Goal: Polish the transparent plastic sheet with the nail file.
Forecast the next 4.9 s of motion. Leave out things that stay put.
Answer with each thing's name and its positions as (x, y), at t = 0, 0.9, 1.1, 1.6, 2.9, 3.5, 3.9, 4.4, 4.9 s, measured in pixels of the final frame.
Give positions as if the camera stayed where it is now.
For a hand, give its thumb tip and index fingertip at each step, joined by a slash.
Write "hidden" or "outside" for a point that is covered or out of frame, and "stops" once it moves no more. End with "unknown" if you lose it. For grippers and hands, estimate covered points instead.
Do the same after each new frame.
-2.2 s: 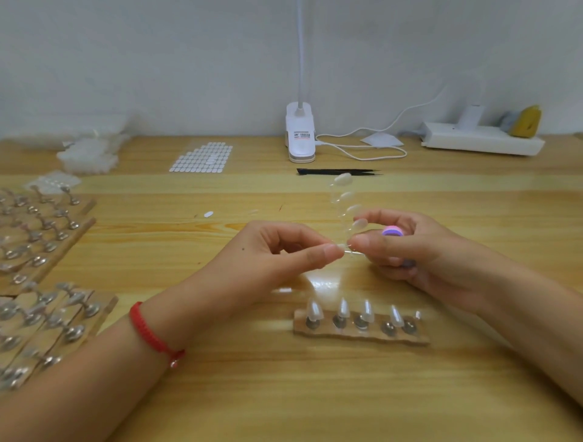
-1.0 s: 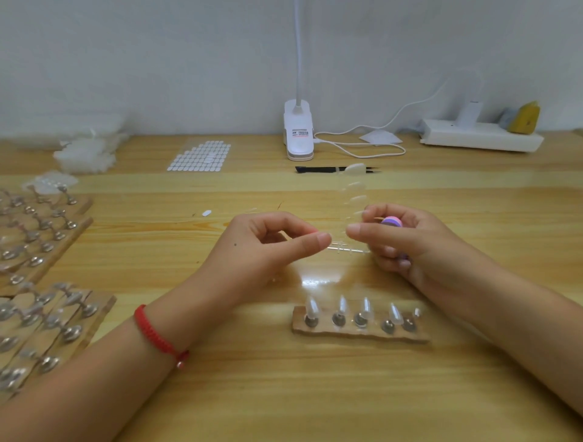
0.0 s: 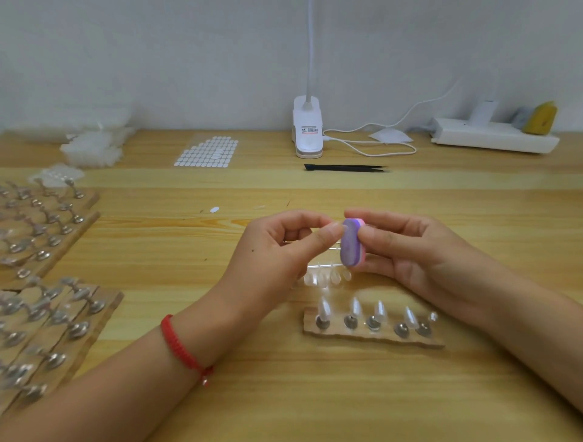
pink and purple nail buffer: (353, 242) (354, 244) (357, 238) (357, 239) (352, 243) (341, 250) (344, 247) (339, 255) (357, 235)
single clear nail tip: (340, 228) (343, 234) (347, 241) (345, 239) (341, 233) (338, 228) (338, 229) (337, 227) (345, 235)
left hand: (342, 226)/(342, 233) (344, 235)/(343, 246) (345, 239)/(345, 247) (344, 241)/(345, 249) (340, 232)/(339, 242) (338, 229)/(337, 238) (340, 232)/(338, 240) (336, 227)/(335, 238) (346, 236)/(349, 243)
right hand: (357, 238)/(337, 216) (366, 235)/(337, 220) (369, 230)/(340, 216) (368, 231)/(339, 216) (352, 236)/(334, 219) (357, 242)/(339, 230) (361, 242)/(346, 227) (344, 259)/(335, 232) (363, 224)/(336, 207)

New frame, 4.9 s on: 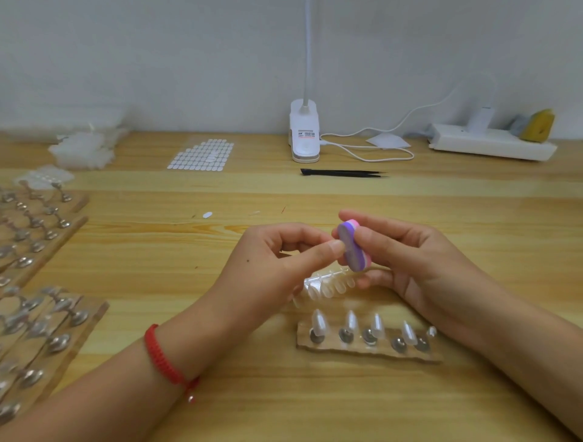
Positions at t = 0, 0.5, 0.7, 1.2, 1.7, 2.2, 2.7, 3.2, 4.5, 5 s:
pink and purple nail buffer: (353, 245) (357, 252) (358, 254) (346, 246) (343, 249) (344, 247) (346, 243) (346, 248) (352, 249) (356, 254)
single clear nail tip: (341, 244) (334, 237) (339, 241) (337, 237) (332, 236) (332, 235) (332, 231) (333, 232) (339, 245) (338, 245)
left hand: (342, 245)/(345, 253) (338, 241)/(336, 247) (343, 241)/(343, 249) (339, 237)/(340, 246) (335, 238)/(337, 249) (339, 235)/(338, 248) (336, 233)/(334, 243) (336, 236)/(336, 246) (344, 244)/(343, 254) (342, 245)/(339, 257)
right hand: (360, 234)/(332, 215) (364, 239)/(332, 235) (361, 242)/(333, 236) (364, 249)/(338, 225) (353, 263)/(336, 226) (352, 262)/(341, 229) (350, 260)/(343, 228) (350, 262)/(345, 229) (356, 245)/(342, 234) (349, 255)/(338, 234)

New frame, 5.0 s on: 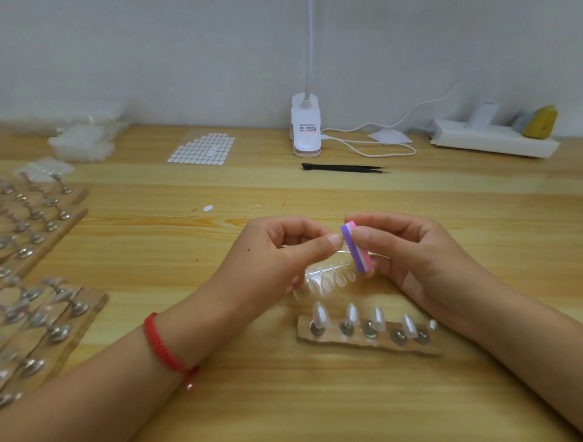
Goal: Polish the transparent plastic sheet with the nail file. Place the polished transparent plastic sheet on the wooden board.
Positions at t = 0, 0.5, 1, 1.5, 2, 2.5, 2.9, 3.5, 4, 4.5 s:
pink and purple nail buffer: (357, 247) (356, 246) (354, 247) (356, 246) (350, 240) (347, 230) (338, 245) (338, 250) (407, 227) (417, 238)
single clear nail tip: (339, 238) (336, 235) (336, 236) (337, 244) (335, 231) (332, 225) (332, 224) (323, 218) (345, 220) (340, 230)
left hand: (343, 238)/(340, 250) (340, 235)/(336, 248) (337, 235)/(335, 245) (340, 240)/(339, 250) (333, 227)/(332, 237) (333, 222)/(332, 230) (339, 219)/(340, 231) (329, 218)/(326, 232) (351, 223)/(350, 229) (349, 235)/(348, 231)
right hand: (350, 247)/(339, 227) (360, 237)/(339, 223) (361, 236)/(335, 227) (360, 232)/(334, 229) (353, 231)/(333, 221) (357, 226)/(338, 216) (345, 241)/(338, 228) (350, 245)/(343, 231) (356, 221)/(357, 228) (349, 232)/(342, 212)

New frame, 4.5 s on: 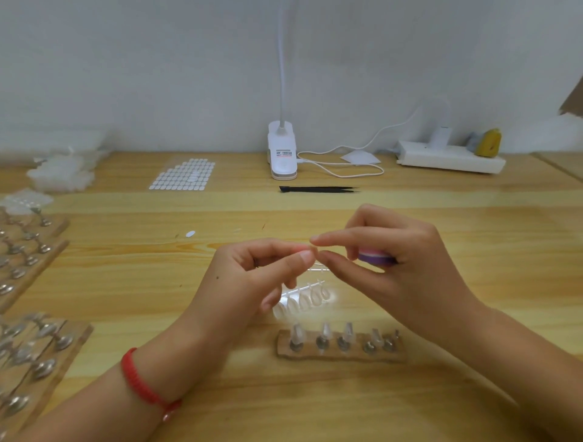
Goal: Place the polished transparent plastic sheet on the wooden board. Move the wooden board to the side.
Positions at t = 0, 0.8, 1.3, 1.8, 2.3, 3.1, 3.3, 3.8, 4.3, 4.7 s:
pink and purple nail buffer: (377, 257) (486, 317) (474, 319) (468, 323) (446, 320) (424, 290) (418, 288) (374, 246) stops
single clear nail tip: (315, 250) (406, 330) (397, 330) (394, 332) hidden hidden hidden (401, 332) (401, 332) hidden
wooden board with five nail stands: (342, 346) (342, 346) (342, 346) (342, 346) (342, 346) (342, 346) (342, 346) (342, 346) (342, 346) outside
left hand: (318, 258)/(318, 253) (296, 246)/(309, 227) (288, 251)/(304, 249) (286, 250)/(304, 247) (289, 253)/(305, 251) (290, 255)/(305, 253) (290, 257)/(306, 255) (287, 257)/(304, 259) (336, 279)/(348, 284) (541, 270)/(556, 241)
right hand: (319, 254)/(312, 236) (423, 361)/(401, 328) (414, 359)/(401, 336) (408, 360)/(396, 342) (397, 362)/(394, 337) (404, 353)/(404, 346) (405, 356)/(410, 347) (375, 252)/(345, 232) (451, 360)/(424, 290) outside

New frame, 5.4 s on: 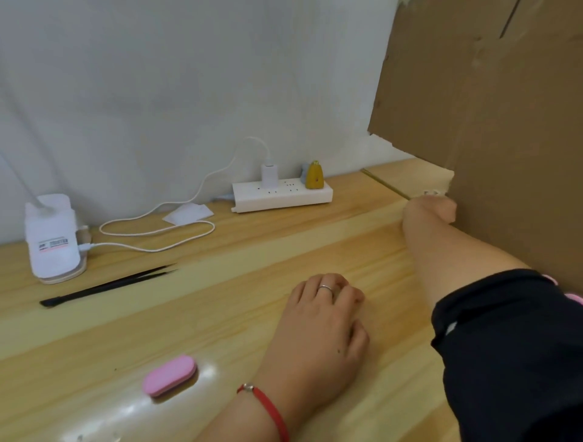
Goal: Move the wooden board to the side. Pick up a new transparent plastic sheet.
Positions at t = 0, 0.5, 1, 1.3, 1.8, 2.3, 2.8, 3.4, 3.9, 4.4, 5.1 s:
pink and purple nail buffer: (169, 375) (169, 375) (169, 375) (169, 375) (168, 388) (167, 398) (157, 411) (168, 400) (158, 413) (160, 414) outside
left hand: (363, 314)/(366, 288) (363, 315)/(366, 290) (363, 315)/(363, 289) (342, 368)/(358, 353) unknown
right hand: (429, 206)/(425, 203) (425, 207)/(422, 201) (415, 212)/(421, 195) (314, 235)/(301, 242) (134, 410)/(98, 402) (138, 426)/(127, 404) (135, 440)/(122, 423) (159, 417)/(132, 420) (145, 425)/(130, 422) (157, 419)/(134, 416) outside/(80, 422)

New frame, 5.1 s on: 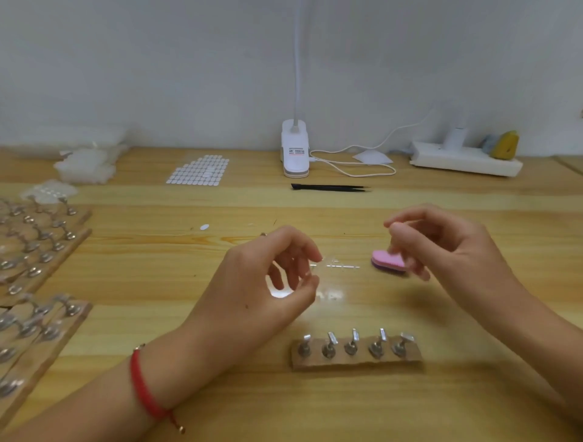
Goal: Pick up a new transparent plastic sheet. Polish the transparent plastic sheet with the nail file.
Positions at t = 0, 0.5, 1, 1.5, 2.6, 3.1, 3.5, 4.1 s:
pink and purple nail buffer: (390, 261) (390, 261) (390, 261) (390, 261) (390, 261) (335, 277) (333, 282) (331, 290)
strip of clear nail tips: (333, 268) (357, 240) (338, 240) (345, 239) (311, 300) stops
single clear nail tip: hidden hidden (337, 280) (338, 279) (318, 268) (323, 263) (324, 265) (321, 269)
left hand: (318, 277)/(321, 262) (336, 280)/(329, 267) (343, 288)/(339, 287) (340, 286)/(340, 288) (323, 273)/(316, 284) (334, 262)/(319, 275) (324, 265)/(324, 274) (323, 266)/(323, 280)
right hand: (387, 231)/(382, 228) (356, 282)/(395, 257) (353, 268)/(376, 268) (353, 297)/(394, 267) (381, 272)/(362, 236) (353, 284)/(330, 257) (345, 283)/(324, 260) (333, 292)/(321, 268)

